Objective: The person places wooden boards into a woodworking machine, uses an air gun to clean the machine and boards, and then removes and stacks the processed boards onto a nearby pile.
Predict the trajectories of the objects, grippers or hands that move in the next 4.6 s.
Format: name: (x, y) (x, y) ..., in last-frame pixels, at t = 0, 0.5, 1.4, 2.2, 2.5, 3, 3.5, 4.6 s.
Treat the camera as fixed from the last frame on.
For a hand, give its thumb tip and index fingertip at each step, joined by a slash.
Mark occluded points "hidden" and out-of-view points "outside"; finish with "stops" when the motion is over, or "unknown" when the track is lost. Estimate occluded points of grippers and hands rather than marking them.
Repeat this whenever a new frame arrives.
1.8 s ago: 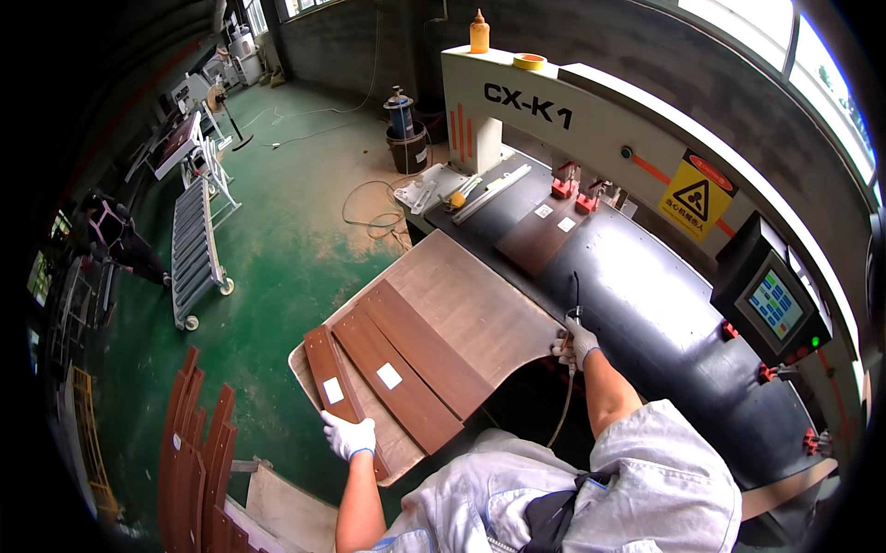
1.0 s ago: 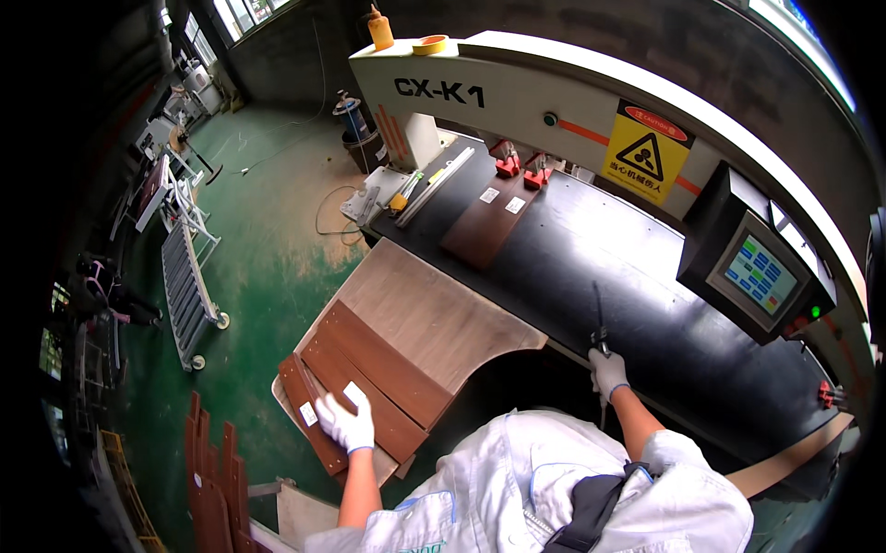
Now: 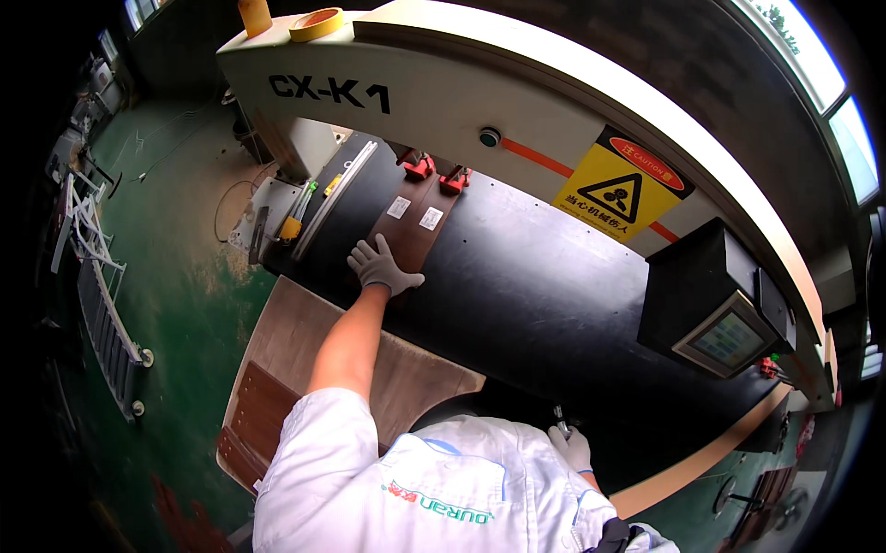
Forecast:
air gun with long black nozzle: (561, 418) (551, 418) (559, 341) (505, 376) (492, 348) (461, 313) (477, 304) (496, 378)
long dark brown board: (392, 221) (392, 222) (459, 258) (441, 276) (436, 253) (409, 235) stops
long dark brown board: (422, 234) (421, 234) (463, 289) (407, 281) (402, 247) (377, 223) stops
left hand: (417, 281)/(374, 235) (416, 281)/(373, 236) (387, 304)/(392, 249) (447, 381)/(445, 351) (414, 344)/(423, 311) (374, 305)/(387, 274) (375, 302)/(386, 270) (364, 297)/(378, 265)
right hand: (552, 429)/(558, 440) (547, 429)/(554, 438) (559, 362)/(570, 363) (500, 394)/(512, 394) (487, 369)/(497, 373) (454, 333)/(465, 338) (472, 323)/(480, 339) (501, 398)/(514, 392)

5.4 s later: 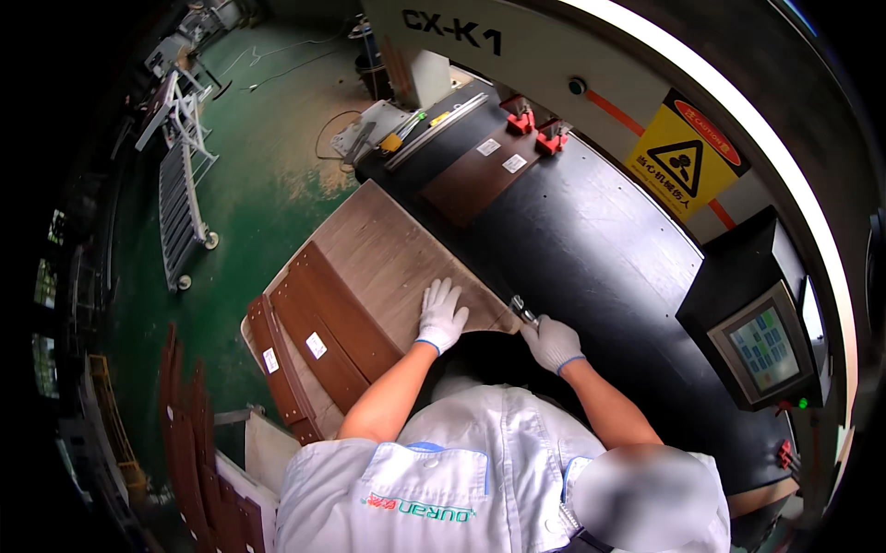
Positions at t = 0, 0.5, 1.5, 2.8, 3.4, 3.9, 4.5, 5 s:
air gun with long black nozzle: (522, 310) (553, 297) (577, 296) (569, 306) (533, 322) (596, 505) (593, 420) (574, 344)
long dark brown board: (496, 181) (496, 181) (496, 181) (496, 181) (503, 178) (499, 172) (516, 174) (549, 243)
long dark brown board: (471, 165) (471, 165) (471, 165) (471, 165) (483, 160) (482, 151) (495, 155) (519, 226)
wide plain brown board: (347, 319) (347, 319) (347, 319) (309, 324) hidden hidden hidden hidden
left hand: (465, 312)/(456, 286) (343, 369)/(305, 362) (364, 327)/(319, 325) (349, 341)/(303, 334) (472, 224)/(445, 184) (480, 203)/(463, 157) (497, 209)/(475, 162) (531, 303)/(498, 254)
right hand: (525, 325)/(540, 330) (551, 310)/(552, 325) (572, 306)/(569, 319) (563, 315)/(556, 332) (529, 341)/(531, 353) (586, 493)/(573, 491) (582, 433)/(578, 445) (565, 357)/(559, 376)

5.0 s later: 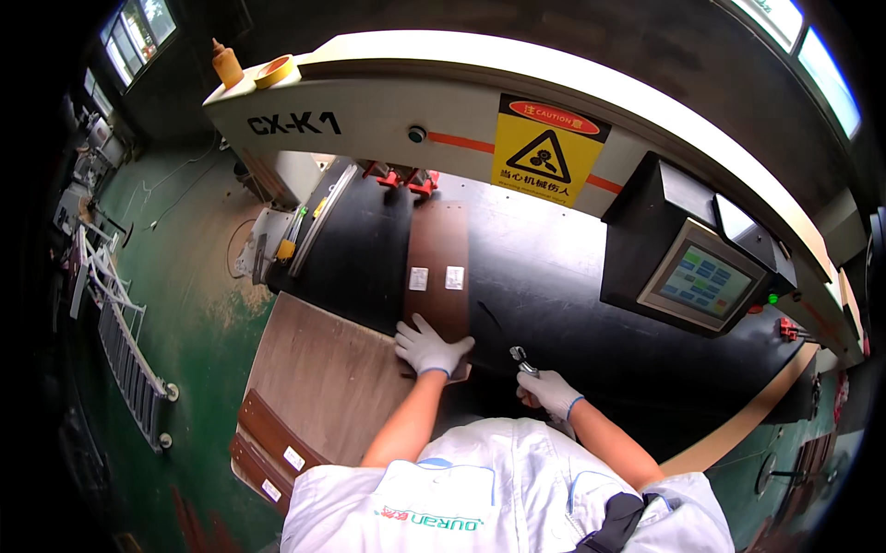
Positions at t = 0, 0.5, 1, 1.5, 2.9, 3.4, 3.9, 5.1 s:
air gun with long black nozzle: (522, 361) (482, 349) (377, 413) (377, 416) (375, 412) (511, 346) (494, 309) (428, 246)
long dark brown board: (454, 283) (468, 337) (379, 389) (303, 398) stops
long dark brown board: (419, 282) (432, 339) (356, 420) (296, 406) stops
short brown board with white label: (266, 484) (266, 484) (266, 484) (277, 479) (269, 475) (397, 317) (467, 271) (413, 216)
short brown board with purple sticker: (327, 539) (327, 539) (327, 539) (281, 500) (269, 463) (410, 308) (447, 286) (383, 209)
left hand: (465, 343)/(414, 315) (439, 380)/(438, 387) (403, 440)/(409, 443) (328, 497)/(286, 503) (319, 489)/(283, 501) (425, 367)/(382, 350) (475, 330)/(441, 303) (400, 268)/(396, 230)
right hand: (519, 376)/(523, 395) (482, 377)/(488, 390) (389, 433)/(402, 437) (380, 435)/(387, 424) (379, 434)/(381, 426) (510, 363)/(521, 364) (485, 328)/(490, 321) (422, 273)/(431, 243)

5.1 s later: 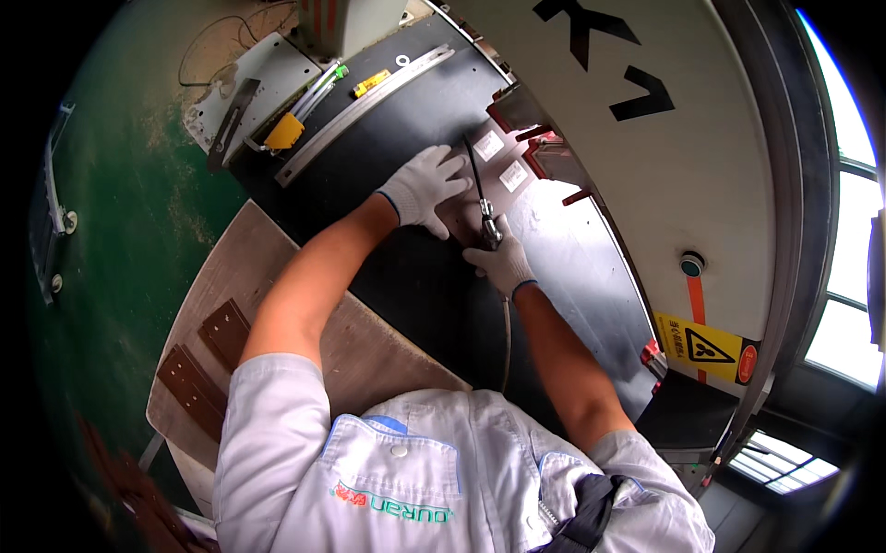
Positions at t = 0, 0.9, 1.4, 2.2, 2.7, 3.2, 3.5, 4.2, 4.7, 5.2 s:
air gun with long black nozzle: (489, 224) (572, 347) (590, 345) (542, 384) (511, 394) (537, 352) (534, 352) (535, 365) (525, 365) (529, 369)
left hand: (442, 230)/(465, 181) (435, 222)/(409, 192) (435, 220)/(410, 194) (436, 217)/(408, 186) (413, 233)/(405, 204) (415, 327)/(404, 301) (420, 324)/(407, 292) (470, 214)/(435, 144) stops
right hand: (469, 257)/(490, 216) (555, 363)/(550, 356) (573, 362)/(560, 363) (537, 396)/(534, 401) (511, 407)/(510, 405) (536, 363)/(521, 375) (531, 363)/(518, 372) (528, 376)/(517, 382) (519, 376)/(515, 389) (521, 380)/(516, 391)

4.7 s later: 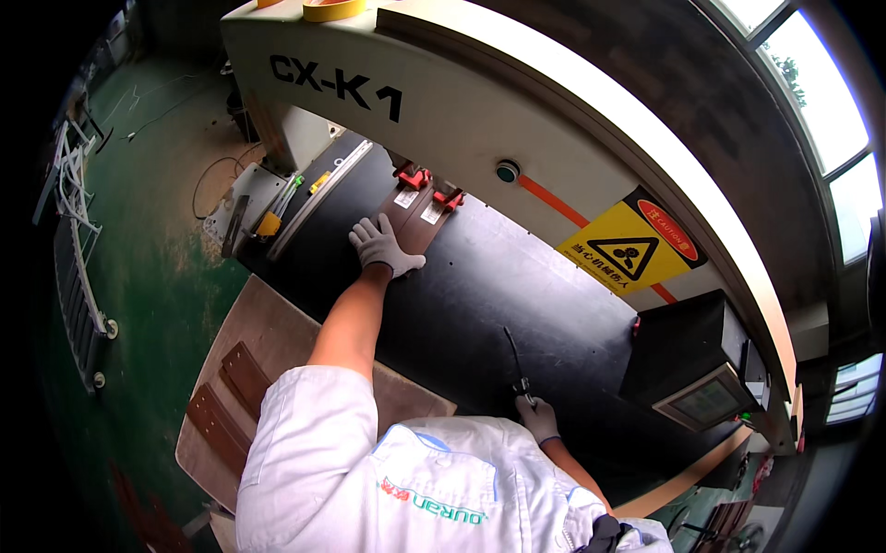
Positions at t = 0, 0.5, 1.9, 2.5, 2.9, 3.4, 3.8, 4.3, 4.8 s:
air gun with long black nozzle: (523, 387) (526, 389) (511, 401) (513, 400) (522, 369) (508, 341) (484, 319) (461, 299) (468, 308)
short brown board with white label: (424, 227) (424, 227) (423, 226) (424, 227) (442, 282) (412, 262) (404, 221) (382, 204) (397, 209)
short brown board with purple sticker: (397, 212) (399, 212) (397, 212) (398, 211) (449, 251) (458, 256) (433, 238) (408, 220) (422, 226)
left hand: (416, 263)/(377, 216) (416, 263)/(377, 217) (414, 260)/(377, 216) (415, 261)/(378, 213) (381, 285)/(410, 236) (421, 346)/(419, 301) (404, 289)/(413, 248) (376, 266)/(394, 228) (389, 273)/(405, 238)
right hand: (518, 398)/(522, 415) (520, 400)/(522, 415) (503, 410)/(517, 413) (506, 410)/(517, 414) (517, 380)/(530, 386) (501, 356)/(515, 360) (478, 335)/(494, 333) (456, 316)/(472, 319) (464, 326)/(479, 329)

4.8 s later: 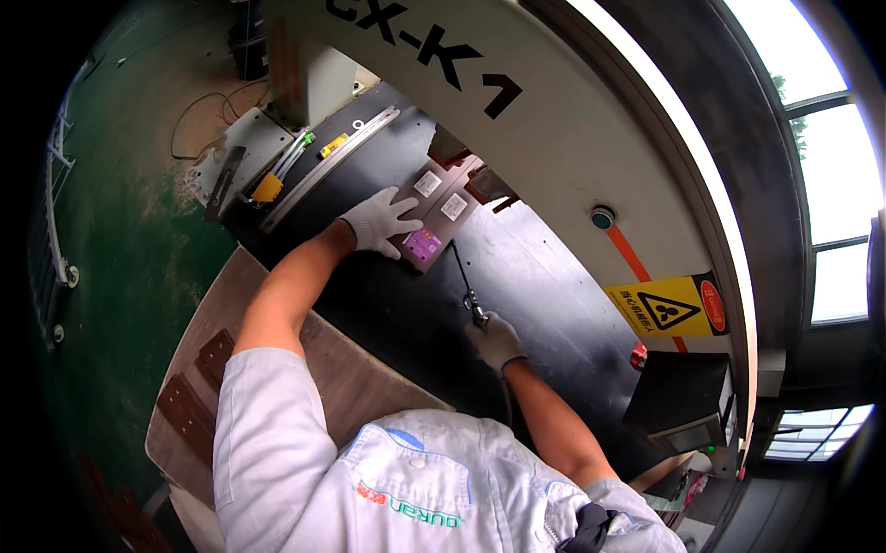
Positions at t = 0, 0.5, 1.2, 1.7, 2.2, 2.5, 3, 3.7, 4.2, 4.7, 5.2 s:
air gun with long black nozzle: (473, 307) (501, 323) (537, 339) (475, 399) (545, 421) (524, 401) (529, 393) (530, 394) (530, 394) (530, 393) (504, 395)
right hand: (468, 326)/(480, 329) (497, 341)/(495, 349) (525, 360)/(514, 366) (482, 415)/(490, 409) (530, 423)/(520, 434) (517, 410)/(507, 426) (529, 397)/(510, 415) (530, 396)/(508, 414) (530, 395)/(509, 414) (522, 400)/(507, 417) (496, 408)/(496, 417)

